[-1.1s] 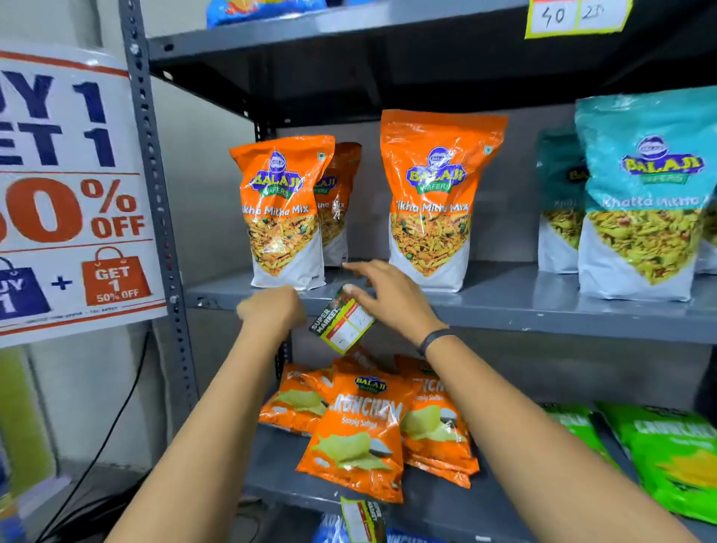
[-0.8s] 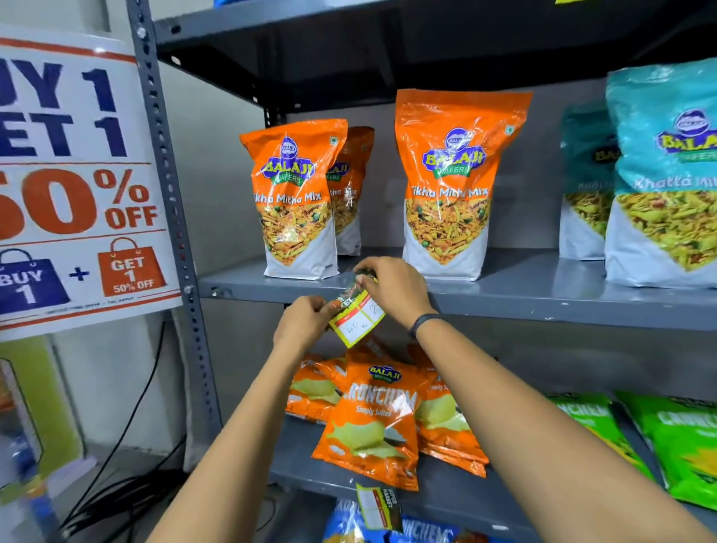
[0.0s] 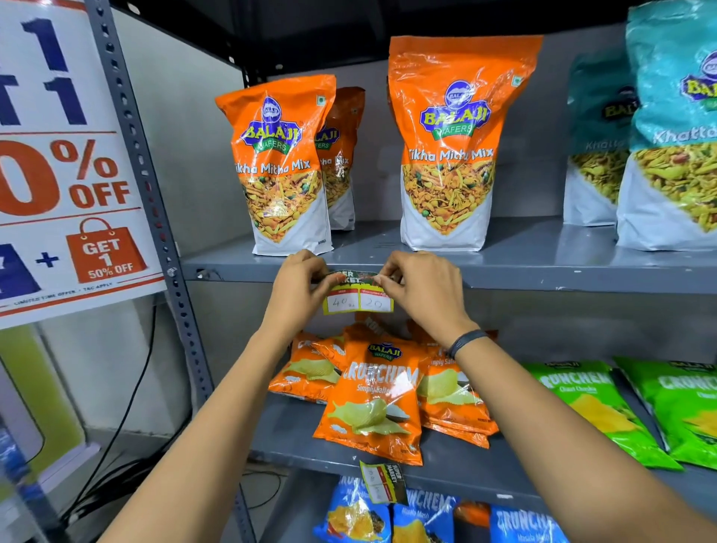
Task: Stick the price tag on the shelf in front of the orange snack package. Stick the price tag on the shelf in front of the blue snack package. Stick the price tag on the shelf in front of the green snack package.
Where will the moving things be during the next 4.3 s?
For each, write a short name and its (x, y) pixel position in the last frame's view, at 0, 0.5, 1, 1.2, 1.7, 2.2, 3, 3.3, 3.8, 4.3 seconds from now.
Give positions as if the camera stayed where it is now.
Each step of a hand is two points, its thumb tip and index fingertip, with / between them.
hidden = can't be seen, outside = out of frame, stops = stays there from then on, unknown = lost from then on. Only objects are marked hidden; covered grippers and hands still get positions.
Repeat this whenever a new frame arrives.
left hand: (341, 275)/(325, 285) (359, 264)/(325, 266) (565, 263)/(552, 252) outside outside outside outside outside (703, 535)/outside (689, 534)/(671, 536)
right hand: (375, 273)/(384, 272) (374, 264)/(385, 259) outside outside outside outside outside outside outside outside

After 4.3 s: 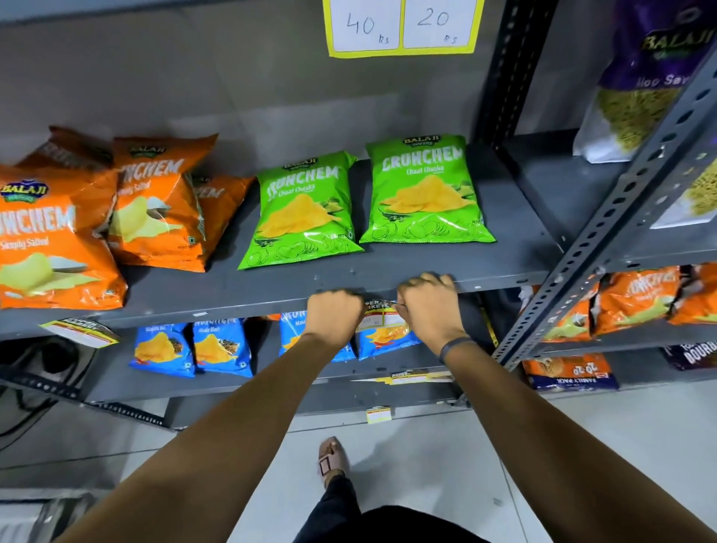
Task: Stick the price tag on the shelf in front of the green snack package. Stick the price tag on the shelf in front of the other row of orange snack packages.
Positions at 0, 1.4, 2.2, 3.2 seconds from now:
yellow and dark green price tag: (81, 331) (81, 331) (99, 354) (101, 337)
left hand: (353, 302)/(345, 306) (62, 347)/(54, 358) (73, 331)/(75, 337) (88, 320)/(64, 328)
right hand: (406, 318)/(410, 315) (159, 365)/(167, 368) (115, 339)/(128, 343) (106, 322)/(128, 322)

